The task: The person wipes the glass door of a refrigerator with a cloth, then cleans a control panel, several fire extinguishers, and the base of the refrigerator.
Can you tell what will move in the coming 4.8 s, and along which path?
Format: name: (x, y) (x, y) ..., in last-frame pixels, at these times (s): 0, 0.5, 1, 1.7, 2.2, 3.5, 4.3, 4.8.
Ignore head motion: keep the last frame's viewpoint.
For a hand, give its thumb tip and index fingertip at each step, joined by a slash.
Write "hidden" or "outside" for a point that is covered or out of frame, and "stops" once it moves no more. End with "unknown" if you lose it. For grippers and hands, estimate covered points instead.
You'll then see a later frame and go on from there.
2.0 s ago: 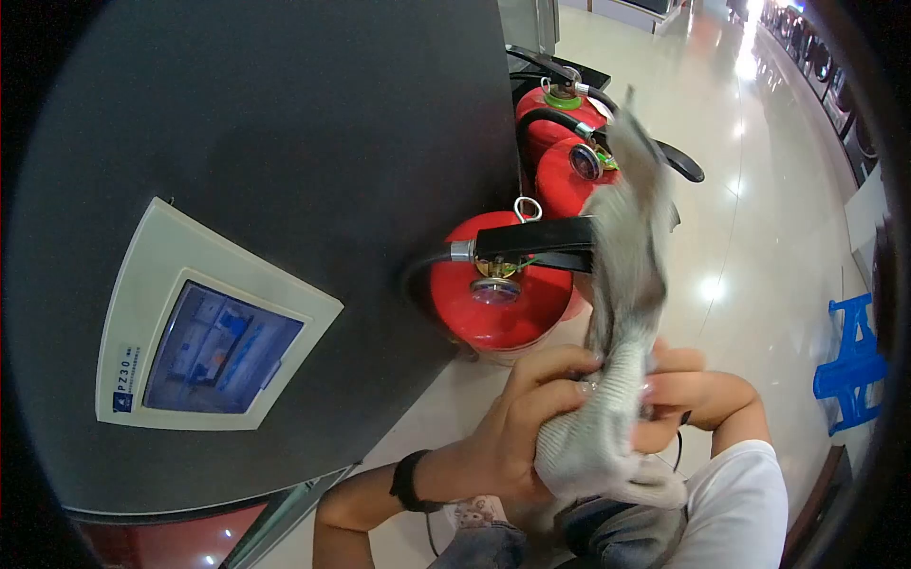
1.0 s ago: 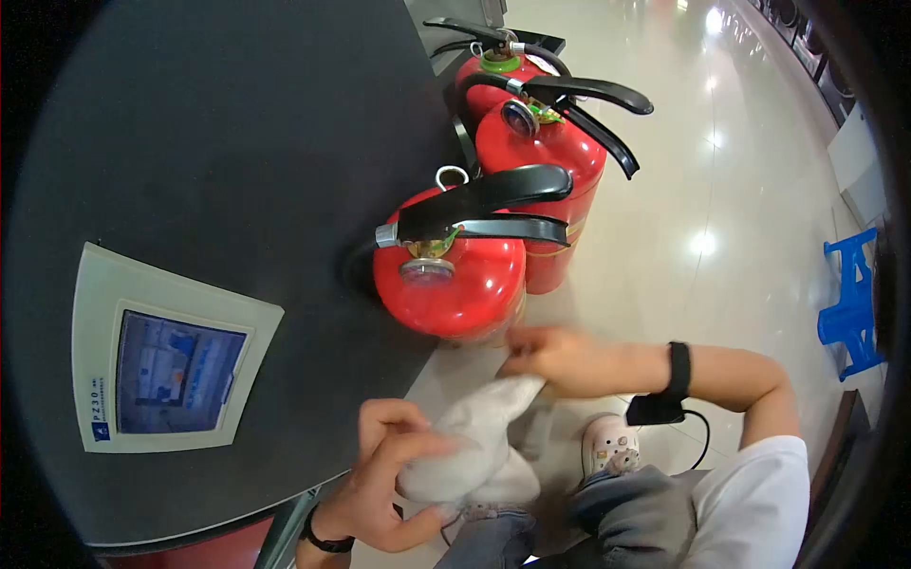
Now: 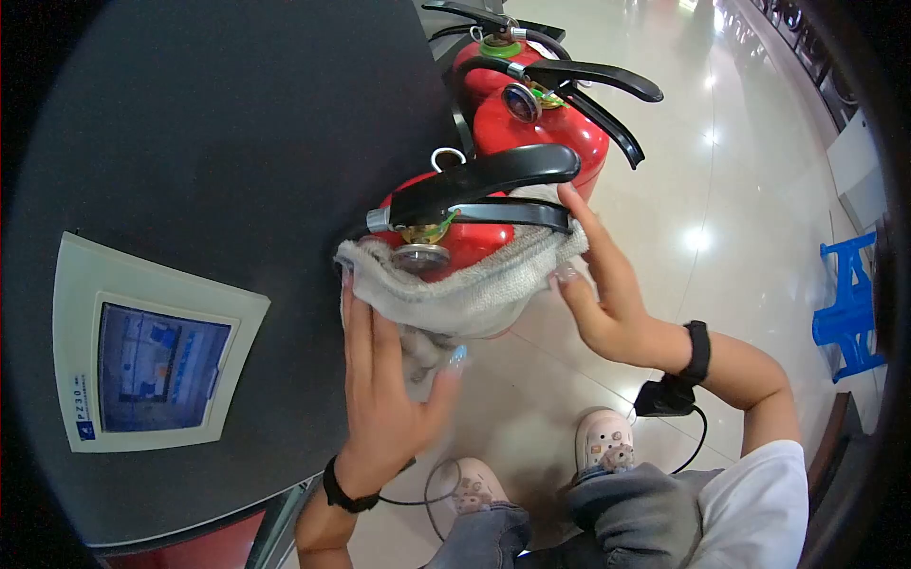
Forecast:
white cleaning cloth: (463, 292) (441, 288) (447, 293) (471, 294) (440, 289) (495, 250) (506, 333) (457, 267)
left hand: (439, 363)/(379, 289) (458, 330)/(396, 251) (487, 326)/(395, 257) (496, 341)/(429, 314) (486, 321)/(435, 283) (487, 331)/(483, 296) (479, 371)/(495, 349) (463, 334)/(467, 306)
right hand: (566, 273)/(559, 191) (491, 260)/(468, 191) (492, 274)/(478, 213) (512, 323)/(527, 257) (495, 259)/(477, 215) (506, 275)/(492, 220) (530, 305)/(524, 282) (517, 252)/(509, 199)

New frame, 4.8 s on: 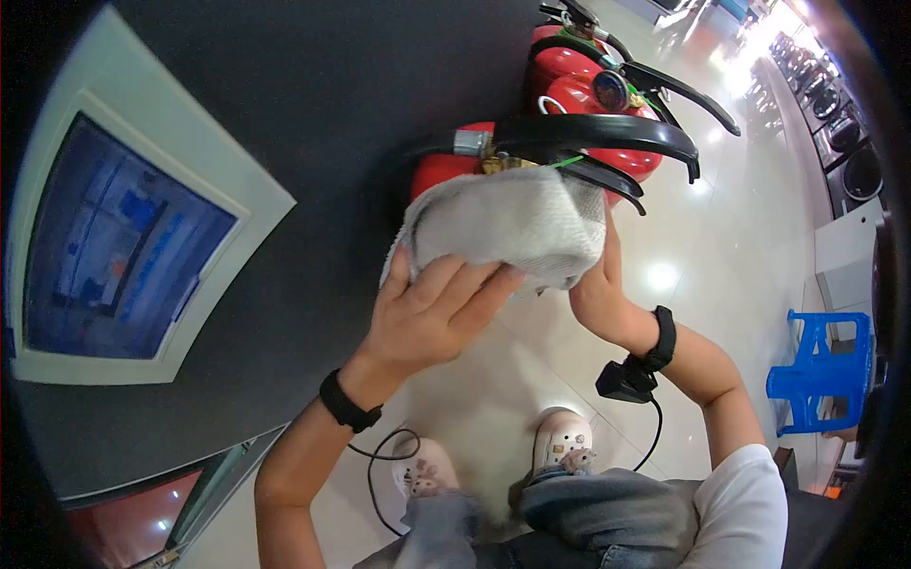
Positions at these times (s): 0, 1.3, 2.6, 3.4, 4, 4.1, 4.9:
white cleaning cloth: (505, 225) (639, 200) (629, 162) (567, 271) (560, 369) (588, 358) (483, 346)
left hand: (492, 297)/(510, 268) (598, 326)/(626, 280) (579, 332)/(604, 279) (540, 348)/(544, 306) (550, 383)/(553, 355) (523, 387)/(525, 349) (460, 334)/(479, 319)
right hand: (575, 224)/(568, 175) (663, 118)/(646, 93) (589, 186)/(571, 132) (550, 295)/(537, 264) (606, 351)/(593, 328) (666, 304)/(691, 270) (522, 369)/(491, 338)

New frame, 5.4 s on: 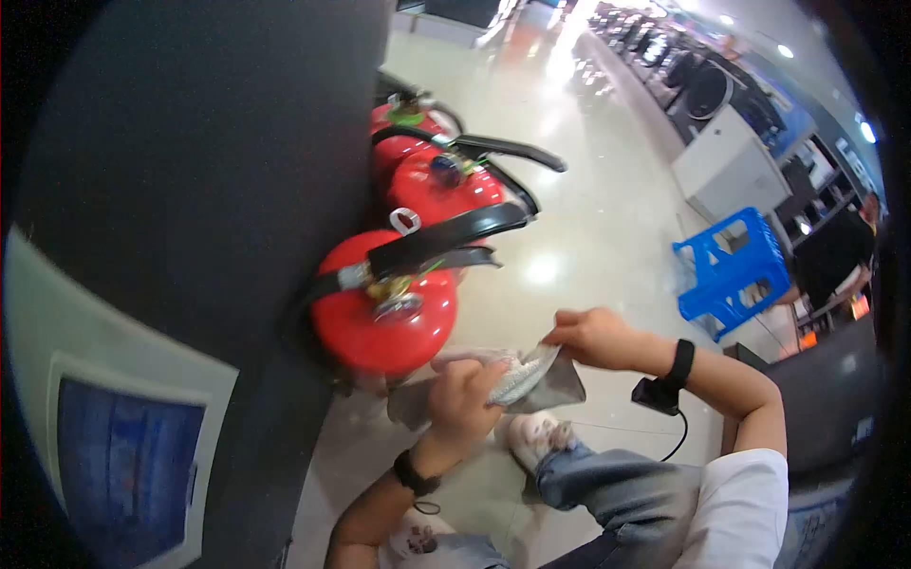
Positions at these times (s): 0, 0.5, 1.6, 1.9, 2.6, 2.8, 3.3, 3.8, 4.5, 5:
white cleaning cloth: (512, 381) (511, 301) (483, 202) (454, 220) (467, 180) (463, 195) (458, 251) (449, 122) (450, 187) (441, 220)
left hand: (500, 386)/(505, 362) (489, 367)/(485, 346) (502, 306)/(529, 269) (503, 316)/(513, 336) (476, 229)/(456, 271) (477, 248)/(454, 286) (503, 299)/(480, 300) (474, 216)/(436, 209) unknown
right hand: (562, 357)/(550, 346) (559, 261)/(540, 251) (463, 152)/(455, 118) (458, 135)/(446, 108) (483, 160)/(457, 134) (483, 167)/(450, 143) (471, 231)/(447, 211) (499, 88)/(478, 80) (454, 189)/(438, 185) (441, 232)/(427, 228)

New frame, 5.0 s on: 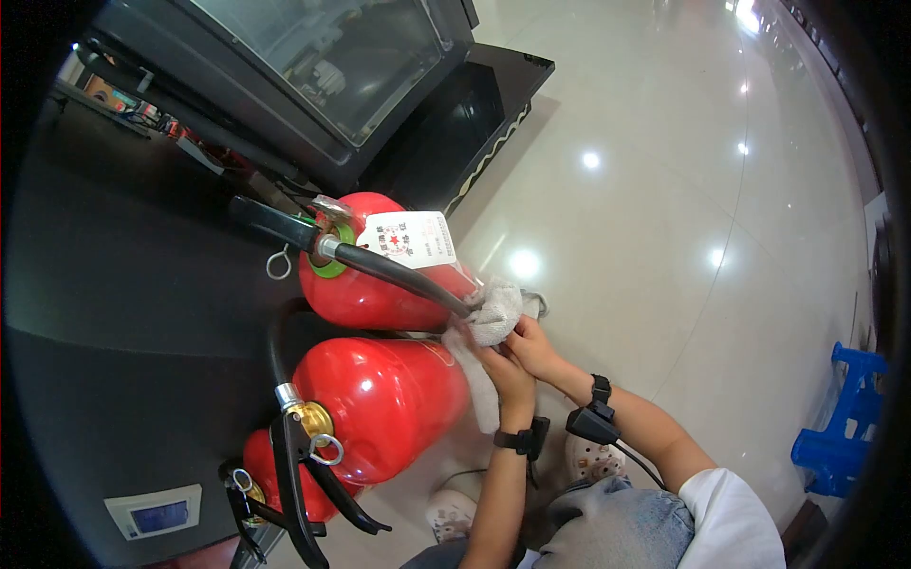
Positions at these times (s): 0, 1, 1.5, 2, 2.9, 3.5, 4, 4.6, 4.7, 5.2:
white cleaning cloth: (491, 320) (504, 307) (516, 345) (522, 346) (607, 174) (293, 260) (312, 208) (303, 193) (306, 193) (339, 185)
left hand: (512, 329)/(461, 321) (523, 390)/(501, 368) (462, 515)/(475, 491) (369, 556)/(365, 539) (422, 500)/(427, 503) (450, 464)/(454, 435) (508, 452)/(508, 415) (433, 229)/(398, 206) (431, 232)/(398, 208) (443, 251)/(417, 219)
right hand: (493, 331)/(482, 316) (488, 336)/(481, 311) (500, 375)/(489, 354) (514, 366)/(510, 341) (629, 131)/(648, 27) (247, 268)/(222, 214) (273, 206)/(256, 194) (318, 198)/(289, 179) (322, 195)/(302, 187) (312, 181)/(297, 176)

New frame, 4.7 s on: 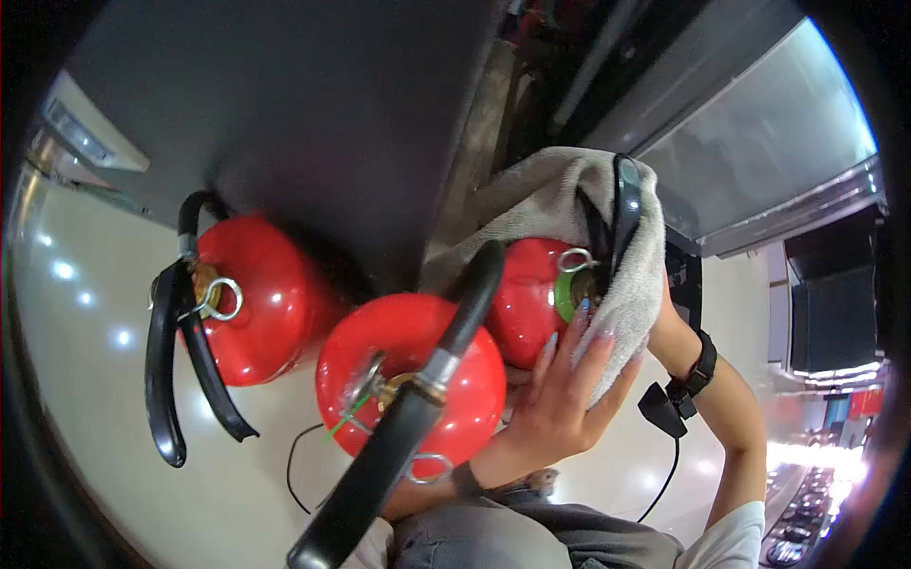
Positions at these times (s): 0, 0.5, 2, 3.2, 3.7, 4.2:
white cleaning cloth: (612, 220) (639, 281) (609, 241) (634, 261) (561, 225) (528, 207)
left hand: (601, 382)/(628, 358) (594, 409)/(623, 384) (582, 292)/(570, 254) (626, 321)/(631, 289) (582, 302)/(553, 267) (570, 289)/(531, 258)
right hand: (612, 242)/(608, 201) (635, 239)/(633, 210) (578, 250)/(580, 218) (640, 277)/(639, 260) (541, 266)/(528, 240) (505, 212)/(513, 201)

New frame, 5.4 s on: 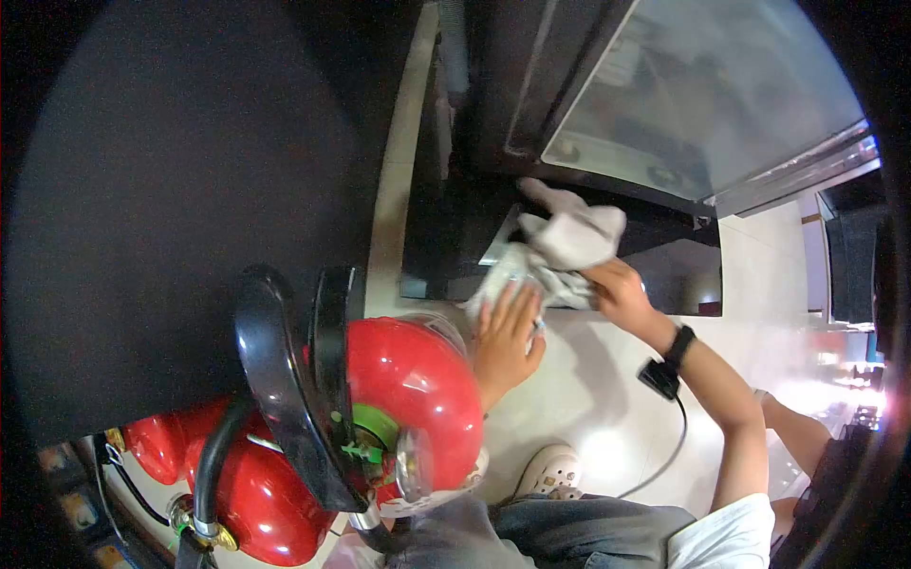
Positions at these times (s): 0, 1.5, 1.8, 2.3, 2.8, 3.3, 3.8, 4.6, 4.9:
white cleaning cloth: (552, 249) (665, 287) (660, 289) (599, 261) (650, 284) (647, 281) (650, 257) (649, 275) (659, 280)
left hand: (539, 338)/(533, 291) (636, 331)/(644, 291) (615, 339)/(626, 303) (562, 322)/(548, 274) (604, 333)/(621, 299) (597, 323)/(594, 274) (621, 304)/(627, 251) (624, 313)/(623, 262) (621, 315)/(622, 261)
right hand: (599, 291)/(582, 273) (693, 262)/(705, 243) (668, 295)/(681, 273) (596, 268)/(604, 234) (699, 253)/(710, 243) (675, 286)/(698, 269) (691, 233)/(708, 220) (702, 279)/(700, 289) (685, 294)/(699, 297)

